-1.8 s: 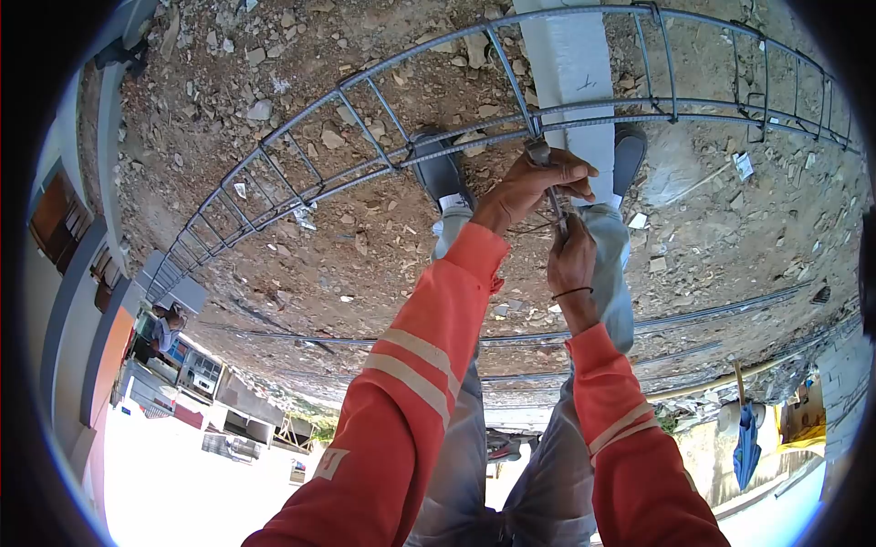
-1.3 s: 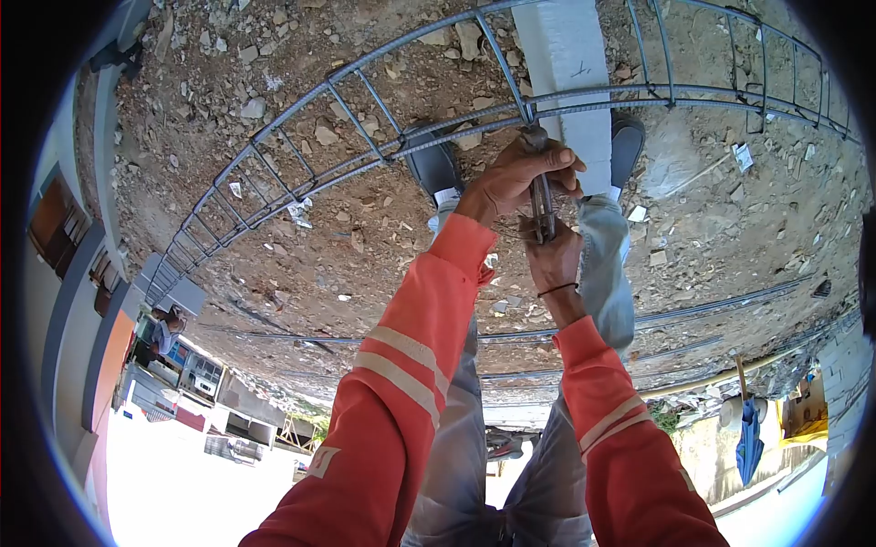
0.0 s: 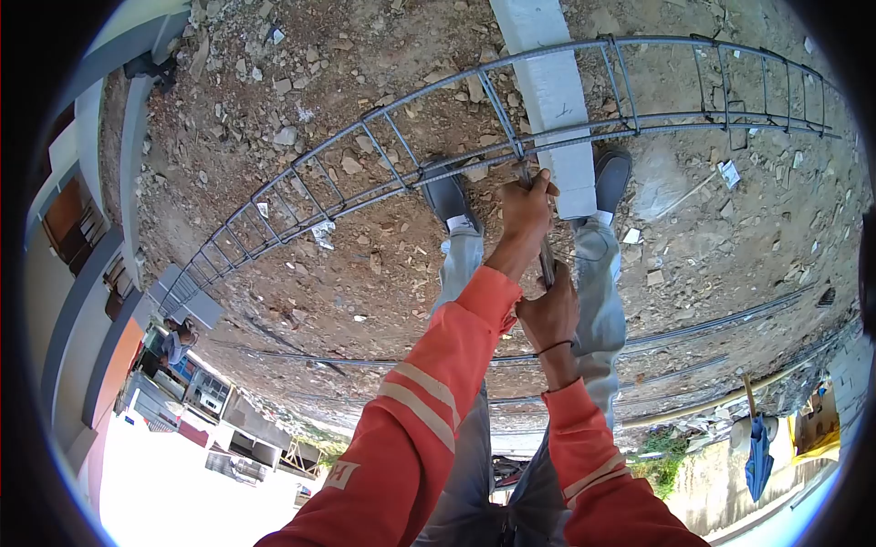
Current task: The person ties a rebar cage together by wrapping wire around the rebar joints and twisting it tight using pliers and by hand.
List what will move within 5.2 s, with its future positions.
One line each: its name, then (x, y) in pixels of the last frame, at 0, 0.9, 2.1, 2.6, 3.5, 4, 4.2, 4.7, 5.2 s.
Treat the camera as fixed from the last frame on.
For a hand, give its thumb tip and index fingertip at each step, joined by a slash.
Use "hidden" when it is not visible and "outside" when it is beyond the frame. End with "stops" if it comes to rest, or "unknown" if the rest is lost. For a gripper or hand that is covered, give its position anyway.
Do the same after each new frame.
long metal tying pliers: (538, 232) (546, 236) (528, 227) (532, 228) (598, 290) (753, 92) stops
thin dark tie wire: hidden hidden hidden hidden (473, 275) (614, 275) (703, 278) (596, 220) (613, 205)
left hand: (550, 171)/(555, 196) (530, 178)/(534, 186) (533, 189)/(543, 181) (552, 183)/(552, 195) (471, 231)/(468, 235) (599, 171)/(612, 183) (677, 141)/(686, 155) (541, 60)/(567, 76) (593, 36)/(598, 54)
right hand: (517, 279)/(540, 276) (539, 282)/(556, 269) (518, 264)/(516, 278) (510, 294)/(520, 284) (581, 354)/(561, 345) (748, 153)/(759, 139) (778, 207)/(783, 169) (587, 198)/(602, 216) (613, 91)/(611, 103)

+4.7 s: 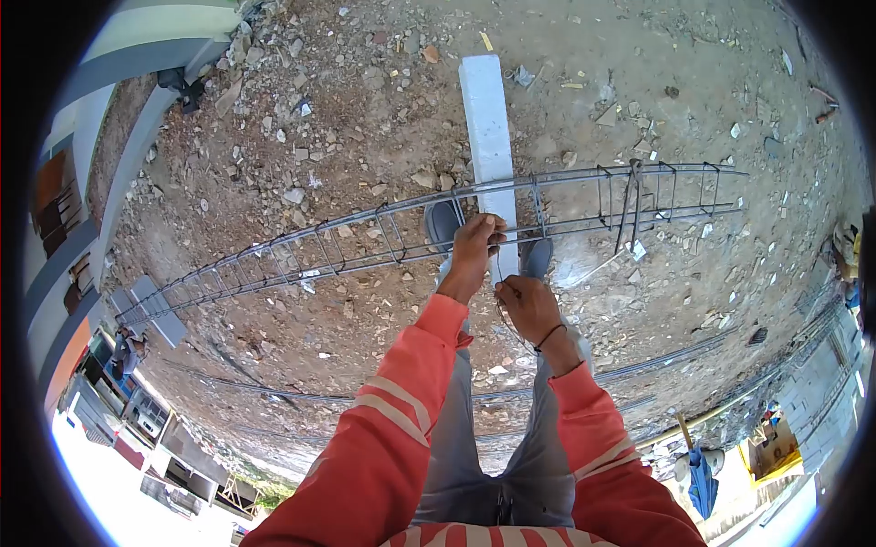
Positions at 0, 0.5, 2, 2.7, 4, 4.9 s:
thin dark tie wire: (504, 294) (517, 285) (514, 278) (504, 254) (548, 167) (560, 179)
left hand: (488, 212)/(500, 220) (522, 188)/(524, 196) (522, 186)/(506, 190) (528, 178)/(519, 182) (537, 178)/(534, 174) (541, 174)/(529, 174)
right hand: (499, 284)/(508, 292) (526, 223)/(524, 229) (527, 214)/(517, 235) (529, 194)/(516, 214) (571, 173)/(573, 156) (575, 176)/(575, 169)

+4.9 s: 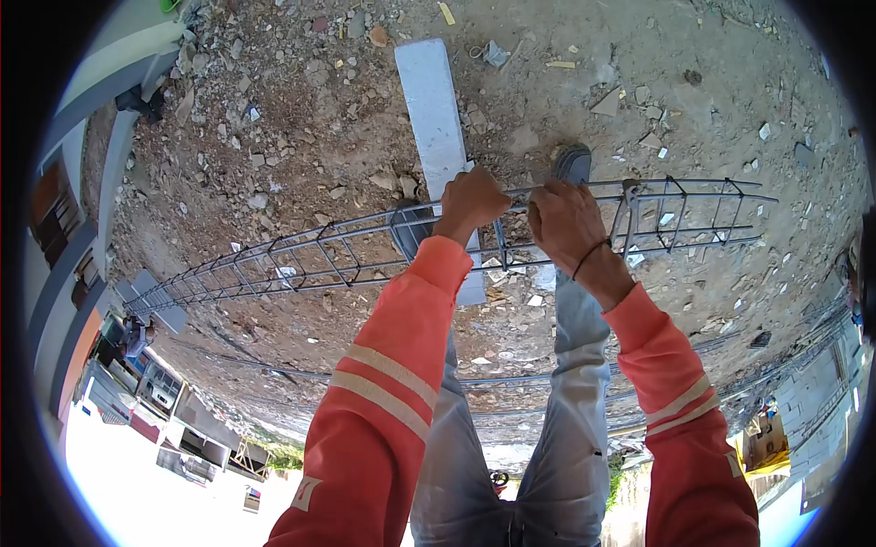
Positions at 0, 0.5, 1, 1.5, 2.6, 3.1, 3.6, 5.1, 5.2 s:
long metal tying pliers: (626, 222) (626, 222) (626, 222) (626, 222) (631, 213) (634, 200) (559, 189) (533, 162) (554, 168)
thin dark tie wire: (521, 206) (523, 215) (505, 216) (479, 227) (534, 279) (445, 181) (490, 156) (539, 189) (561, 188)
left hand: (500, 196)/(488, 191) (497, 210)/(489, 200) (479, 206)/(486, 201) (480, 225)/(470, 194) (499, 216)/(468, 170) (488, 207)/(459, 179) (493, 217)/(496, 220) stops
right hand: (538, 210)/(540, 197) (514, 244)/(517, 231) (509, 232)/(504, 218) (475, 215)/(481, 208) (629, 216)/(646, 210) (629, 218)/(636, 207) (563, 199)/(540, 175) (534, 151)/(532, 147) (562, 161)/(558, 158)

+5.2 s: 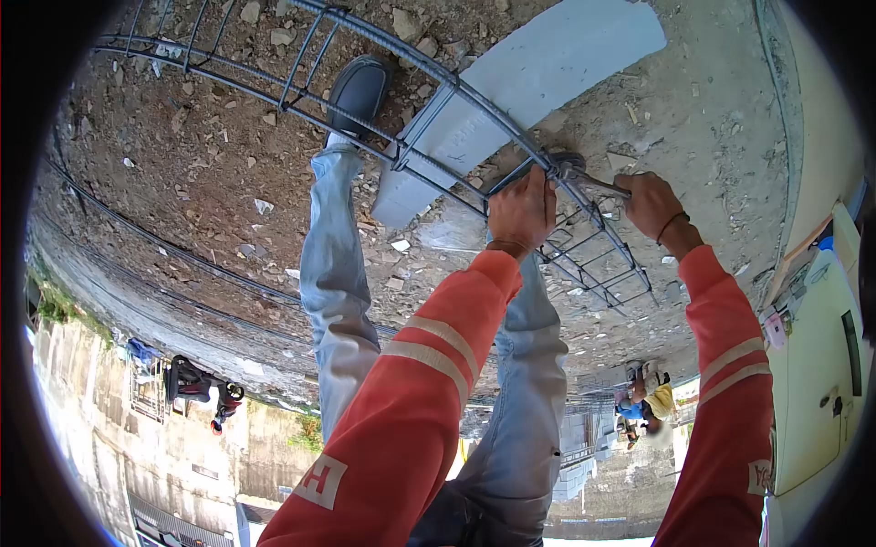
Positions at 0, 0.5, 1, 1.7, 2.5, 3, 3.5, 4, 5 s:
long metal tying pliers: (605, 186) (614, 200) (614, 201) (625, 214) (636, 214) (638, 223) (646, 218) (626, 213) (597, 233)
thin dark tie wire: (602, 205) (602, 206) (623, 167) (636, 208) (648, 265) (703, 283) hidden hidden hidden
left hand: (550, 183)/(540, 183) (548, 182)/(537, 179) (547, 182)/(536, 180) (549, 183)/(540, 177) (551, 186)/(541, 180) (573, 183)/(590, 199) (604, 162)/(606, 142) (588, 147)/(601, 143) (625, 152)/(615, 174)
right hand: (628, 194)/(623, 187) (645, 231)/(638, 204) (669, 226)/(662, 220) (662, 270)/(663, 239) (656, 247)/(674, 235) (662, 197)/(644, 237) (659, 263)/(689, 218) (665, 265)/(683, 272) (682, 256)/(611, 249)

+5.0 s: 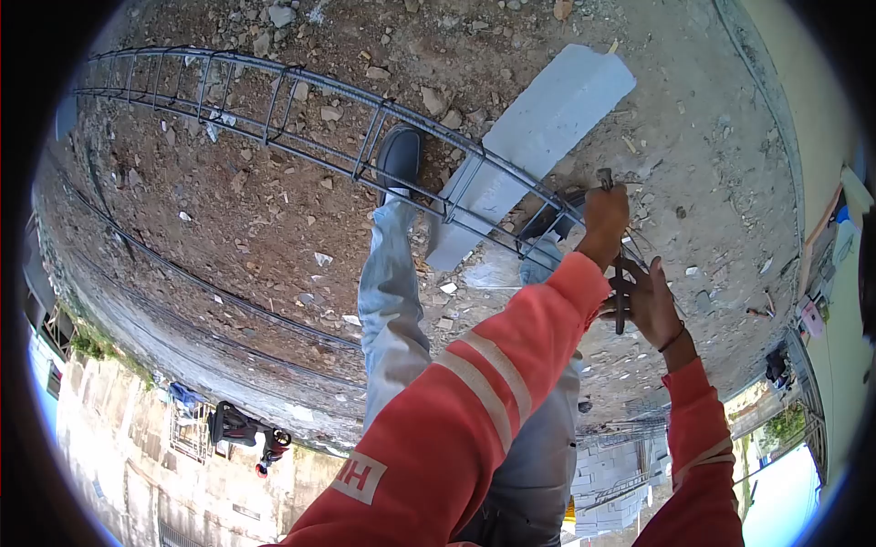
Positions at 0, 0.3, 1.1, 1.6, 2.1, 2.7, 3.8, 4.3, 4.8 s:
long metal tying pliers: (617, 256) (510, 266) (580, 287) (572, 205) stops
thin dark tie wire: hidden hidden (499, 259) (549, 349) (488, 342) (433, 192) (501, 150) (505, 157) (517, 166)
left hand: (617, 185)/(614, 204) (562, 221)/(556, 225) (495, 243)/(496, 245) (565, 309)/(562, 304) (503, 245)/(503, 251) (435, 156)/(421, 155) (499, 151)/(497, 148) (485, 149)/(482, 149) (473, 150)/(468, 144)
right hand: (659, 256)/(611, 262) (481, 301)/(508, 296) (563, 322)/(577, 319) (546, 367)/(566, 336) (531, 334)/(566, 323) (453, 219)/(442, 214) (509, 151)/(516, 150) (533, 161)/(557, 148) (538, 173)/(546, 171)

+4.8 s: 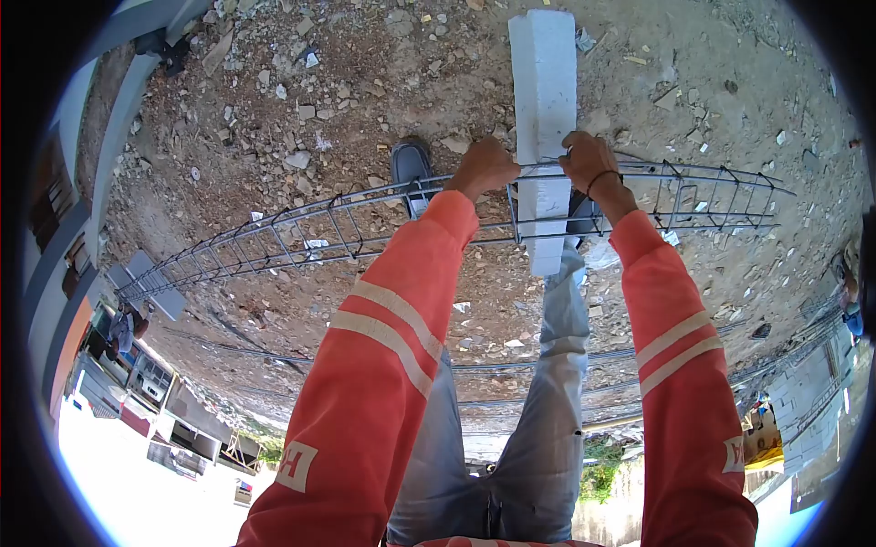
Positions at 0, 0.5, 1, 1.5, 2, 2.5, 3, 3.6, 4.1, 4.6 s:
thin dark tie wire: (542, 163) (528, 166) (552, 156) (553, 158) (549, 157) (539, 170) (516, 198) (510, 228) (536, 256) (545, 266)
left hand: (499, 174)/(493, 171) (520, 171)/(496, 172) (526, 170)/(509, 171) (507, 169)/(497, 172) (504, 172)/(492, 169) (506, 169)/(494, 167) (509, 172)/(499, 170) stops
right hand: (562, 157)/(568, 149) (528, 165)/(536, 164) (538, 216)/(537, 198) (526, 213)/(531, 201) (535, 187)/(533, 182) (526, 212)/(536, 207) (523, 221)/(526, 213) (511, 259)/(521, 263) (565, 185)/(555, 186) (586, 261)/(593, 262)

